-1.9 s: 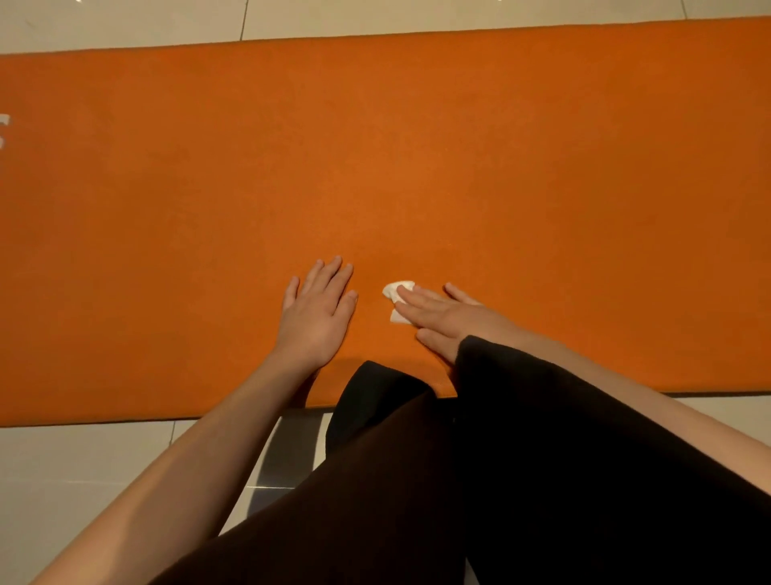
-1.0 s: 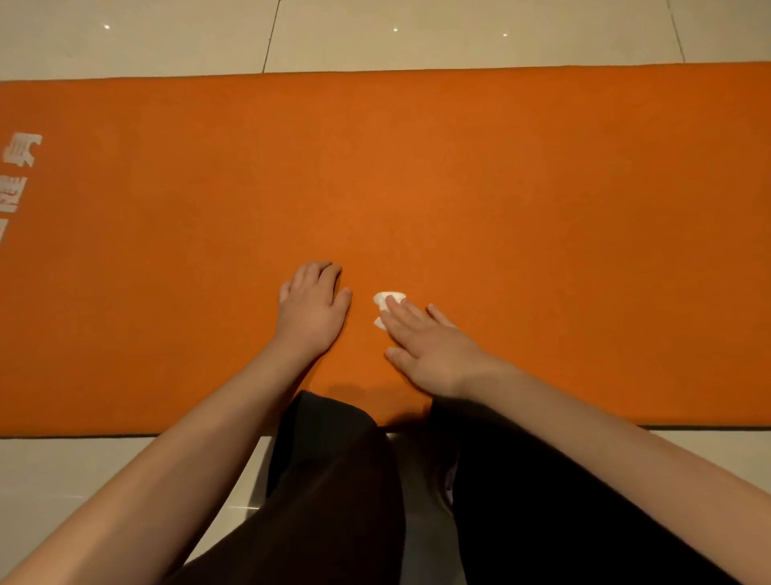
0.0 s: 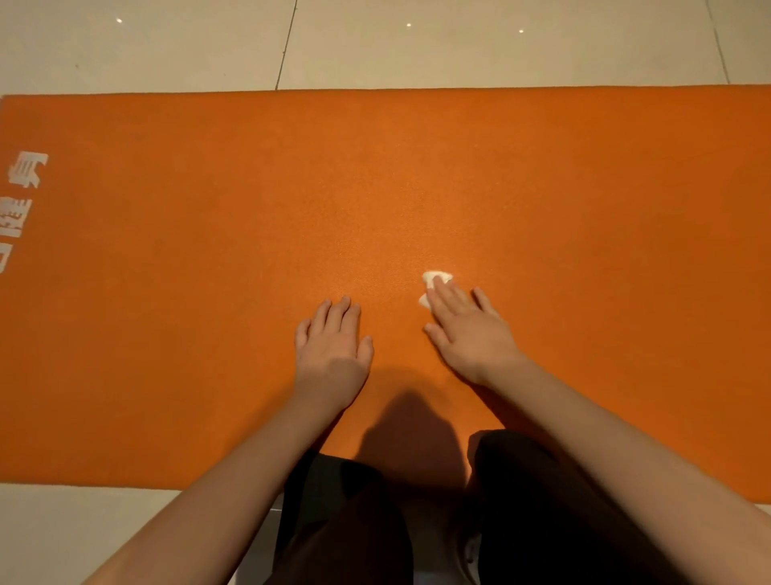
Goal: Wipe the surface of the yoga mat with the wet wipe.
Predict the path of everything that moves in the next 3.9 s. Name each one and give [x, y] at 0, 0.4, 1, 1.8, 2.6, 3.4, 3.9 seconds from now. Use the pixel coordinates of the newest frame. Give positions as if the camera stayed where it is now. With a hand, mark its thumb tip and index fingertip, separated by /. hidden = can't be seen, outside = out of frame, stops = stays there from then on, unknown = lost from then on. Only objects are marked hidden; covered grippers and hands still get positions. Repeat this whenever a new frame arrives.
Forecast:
folded white wet wipe: [436, 289] [438, 272] [411, 267] [412, 239] [427, 192] [450, 116] [430, 98]
left hand: [366, 329]/[354, 298] [372, 303]/[359, 266] [377, 303]/[363, 274] [379, 260]/[368, 235] [375, 223]/[360, 199] stops
right hand: [428, 320]/[431, 279] [427, 305]/[433, 264] [402, 312]/[405, 266] [415, 276]/[409, 245] [422, 226]/[425, 194] [432, 144]/[448, 115] [401, 129]/[423, 97]

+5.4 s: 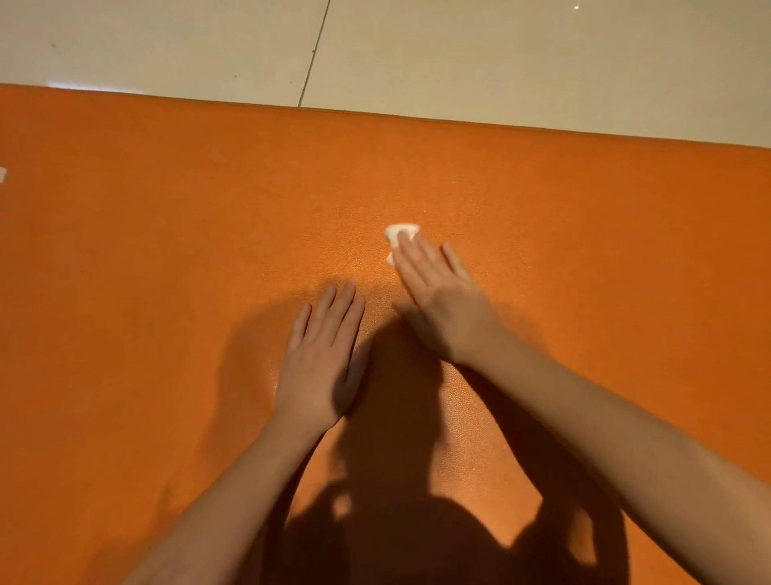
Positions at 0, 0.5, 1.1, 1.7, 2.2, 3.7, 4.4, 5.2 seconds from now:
folded white wet wipe: [402, 244] [405, 278] [434, 311] [395, 409] [387, 457] [314, 503] outside [218, 532]
left hand: [367, 335]/[359, 293] [362, 340]/[356, 299] [339, 383]/[337, 327] [299, 460]/[299, 402] [297, 483]/[295, 421] [212, 532]/[230, 458] [200, 509]/[209, 446] [201, 495]/[200, 433]
right hand: [396, 294]/[399, 243] [407, 328]/[406, 274] [414, 359]/[427, 301] [385, 461]/[391, 392] [371, 506]/[382, 437] [309, 560]/[311, 484] outside/[226, 567] outside/[214, 513]

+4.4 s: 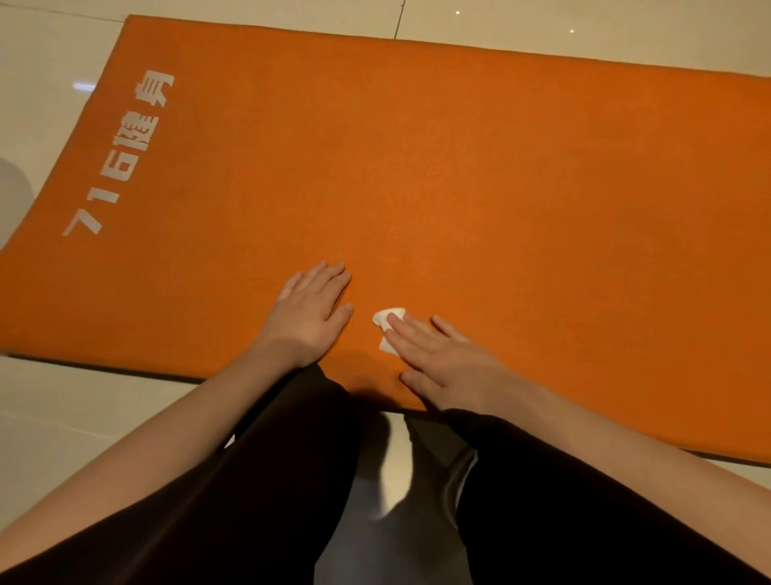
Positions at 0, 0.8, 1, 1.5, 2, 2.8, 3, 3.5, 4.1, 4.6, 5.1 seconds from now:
folded white wet wipe: [390, 329] [373, 300] [411, 255] [409, 236] [397, 234] [410, 191] [455, 151] [428, 143] [483, 97] [463, 77] [463, 52]
left hand: [350, 298]/[348, 264] [351, 287]/[341, 254] [353, 290]/[344, 258] [356, 263]/[344, 229] [372, 252]/[362, 213] [375, 216]/[364, 198] [379, 197]/[370, 161] [379, 150]/[365, 125] stops
right hand: [394, 371]/[379, 323] [374, 338]/[366, 291] [403, 286]/[406, 248] [396, 270]/[403, 230] [402, 262]/[393, 231] [410, 220]/[409, 194] [429, 176]/[449, 151] [412, 169]/[421, 148] [457, 121]/[481, 96] [442, 106]/[461, 76] [442, 72]/[462, 48]

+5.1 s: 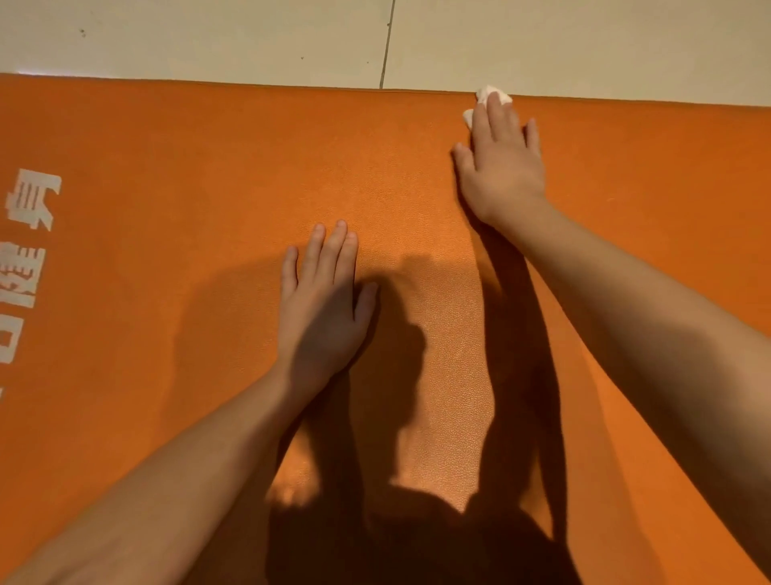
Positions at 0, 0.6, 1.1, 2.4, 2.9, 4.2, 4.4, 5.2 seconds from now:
folded white wet wipe: [488, 109] [429, 126] [436, 204] [420, 301] [385, 364] [410, 510] [401, 533] outside
left hand: [369, 280]/[345, 235] [369, 281]/[347, 237] [371, 283]/[347, 230] [334, 376]/[330, 324] [337, 378]/[329, 326] [326, 496]/[321, 423] [321, 545]/[320, 460] outside/[307, 501]
right hand: [458, 141]/[485, 97] [420, 170]/[424, 118] [411, 253]/[427, 200] [398, 356]/[412, 302] [389, 428]/[388, 360] [397, 565]/[405, 488] outside/[389, 509] outside/[367, 557]

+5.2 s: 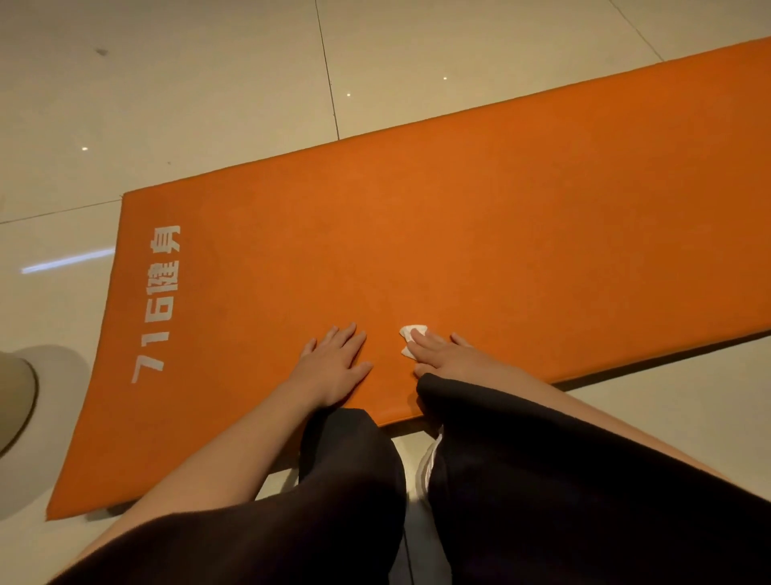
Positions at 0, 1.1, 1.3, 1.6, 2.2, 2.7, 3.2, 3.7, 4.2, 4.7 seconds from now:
folded white wet wipe: [413, 340] [356, 375] [337, 371] [340, 359] [342, 339] [327, 335] [328, 311] [345, 267] [321, 291] [331, 241]
left hand: [371, 358]/[363, 325] [311, 374]/[308, 340] [309, 371]/[307, 338] [299, 364]/[291, 333] [301, 365]/[291, 337] [298, 340]/[284, 314] [296, 344]/[287, 316] [301, 319]/[291, 295] [300, 293]/[290, 277] [296, 286]/[287, 268]
right hand: [414, 365]/[405, 338] [370, 399]/[351, 370] [349, 407]/[330, 371] [347, 397]/[331, 360] [343, 367]/[335, 334] [320, 376]/[323, 334] [328, 337]/[327, 310] [331, 296]/[342, 265] [323, 323]/[324, 300] [329, 268]/[330, 244]

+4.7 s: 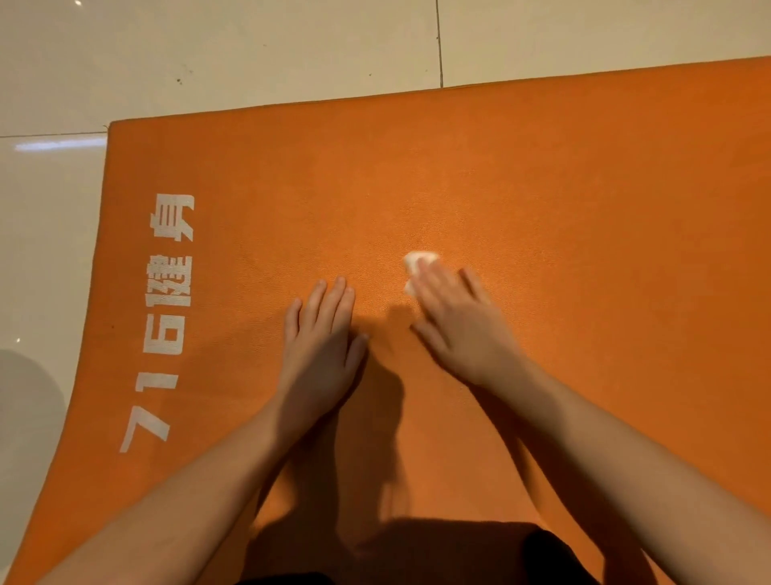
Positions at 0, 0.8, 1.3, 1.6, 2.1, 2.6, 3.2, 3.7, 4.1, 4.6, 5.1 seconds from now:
folded white wet wipe: [420, 271] [438, 190] [400, 174] [396, 142] [372, 114] [367, 123] [391, 198] [393, 247] [393, 248] [363, 318] [397, 329]
left hand: [361, 332]/[348, 293] [346, 261]/[322, 229] [348, 261]/[325, 229] [346, 260]/[325, 231] [347, 261]/[325, 229] [346, 264]/[325, 229] [334, 261]/[323, 230] [336, 265]/[325, 230] [328, 337]/[315, 297] [324, 344]/[315, 302] [329, 352]/[315, 305]
right hand: [415, 316]/[415, 270] [418, 229]/[434, 185] [388, 219]/[396, 170] [379, 180]/[393, 136] [367, 148]/[366, 109] [354, 157]/[360, 122] [385, 237]/[388, 198] [374, 292]/[389, 249] [374, 292]/[385, 250] [378, 367]/[367, 321] [390, 374]/[390, 320]

